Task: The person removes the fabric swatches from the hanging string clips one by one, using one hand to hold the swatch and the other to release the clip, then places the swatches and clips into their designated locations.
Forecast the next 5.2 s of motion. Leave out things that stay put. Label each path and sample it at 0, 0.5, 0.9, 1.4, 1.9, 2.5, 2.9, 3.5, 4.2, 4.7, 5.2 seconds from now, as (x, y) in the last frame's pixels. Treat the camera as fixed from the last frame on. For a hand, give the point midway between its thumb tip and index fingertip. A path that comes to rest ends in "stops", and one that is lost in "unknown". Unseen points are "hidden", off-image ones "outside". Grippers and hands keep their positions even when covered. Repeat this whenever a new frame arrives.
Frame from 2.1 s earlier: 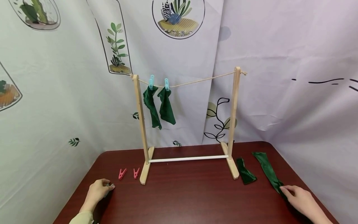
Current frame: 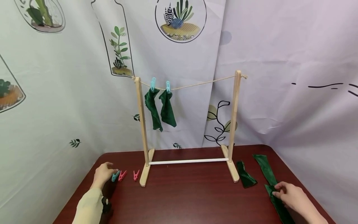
turquoise clothespin: (168, 86) (168, 86) (168, 86) (168, 86) (168, 86) (168, 86) (168, 86) (168, 86) (167, 86) (169, 85) (160, 85)
green fabric swatch: (167, 110) (167, 110) (167, 110) (167, 110) (167, 110) (167, 110) (167, 110) (168, 111) (172, 109) (177, 108) (193, 113)
left hand: (109, 169) (113, 140) (116, 120) (137, 105) (154, 91) (165, 84) (167, 83) (167, 84) (165, 83) (166, 80) (156, 79)
right hand: (272, 192) (253, 152) (239, 125) (212, 111) (193, 99) (178, 95) (169, 94) (169, 96) (172, 93) (175, 92) (193, 96)

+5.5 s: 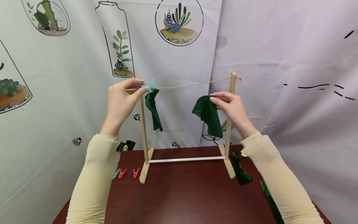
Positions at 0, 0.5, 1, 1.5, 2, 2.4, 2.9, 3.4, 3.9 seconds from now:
turquoise clothespin: (145, 87) (115, 98) (111, 126) (117, 149) (118, 167) (122, 182) (122, 186) stops
green fabric swatch: (208, 114) (242, 124) (261, 149) (268, 176) (265, 197) (263, 207) (257, 206) (255, 206) (254, 205)
left hand: (142, 84) (114, 97) (108, 126) (114, 148) (117, 166) (121, 179) (121, 182) (123, 183) (124, 184)
right hand: (209, 97) (244, 106) (265, 131) (269, 158) (264, 180) (257, 192) (251, 196) (250, 200) (250, 200)

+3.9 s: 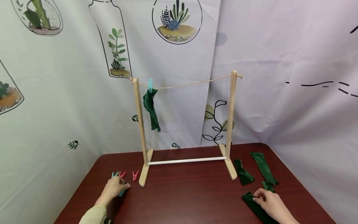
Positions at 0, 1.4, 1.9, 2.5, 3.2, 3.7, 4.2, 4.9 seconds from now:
turquoise clothespin: (123, 191) hidden hidden (125, 180) stops
left hand: (123, 188) (124, 180) (124, 179) (120, 168) (121, 146) (122, 122) (127, 103) (144, 83)
right hand: (253, 202) (253, 202) (253, 202) (256, 192) (236, 161) (204, 133) (182, 111) (165, 97)

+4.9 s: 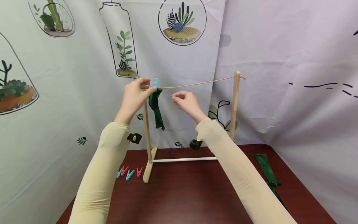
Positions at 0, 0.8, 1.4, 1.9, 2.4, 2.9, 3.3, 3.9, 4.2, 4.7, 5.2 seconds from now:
turquoise clothespin: (156, 83) (156, 83) (156, 83) (155, 83) (156, 82) (154, 80) (139, 80) (105, 85) (91, 92) (90, 116) (97, 140)
green fabric swatch: (156, 109) (156, 109) (156, 109) (156, 109) (159, 108) (162, 110) (171, 113) (191, 112) (202, 112) (211, 121) (218, 132)
left hand: (149, 83) (154, 80) (154, 81) (155, 81) (155, 80) (152, 74) (136, 73) (101, 78) (85, 84) (85, 108) (93, 137)
right hand: (169, 97) (157, 92) (156, 93) (156, 91) (157, 89) (161, 91) (171, 91) (194, 89) (206, 89) (217, 101) (224, 113)

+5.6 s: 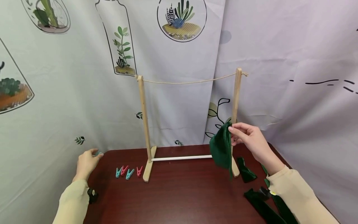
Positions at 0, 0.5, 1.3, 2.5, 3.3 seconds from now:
turquoise clothespin: (99, 154) (101, 163) (105, 169) (109, 171) hidden
green fabric swatch: (222, 147) (229, 163) (233, 181) (232, 204) hidden
left hand: (94, 153) (96, 163) (99, 169) (103, 172) unknown
right hand: (228, 130) (234, 146) (238, 166) (231, 189) unknown

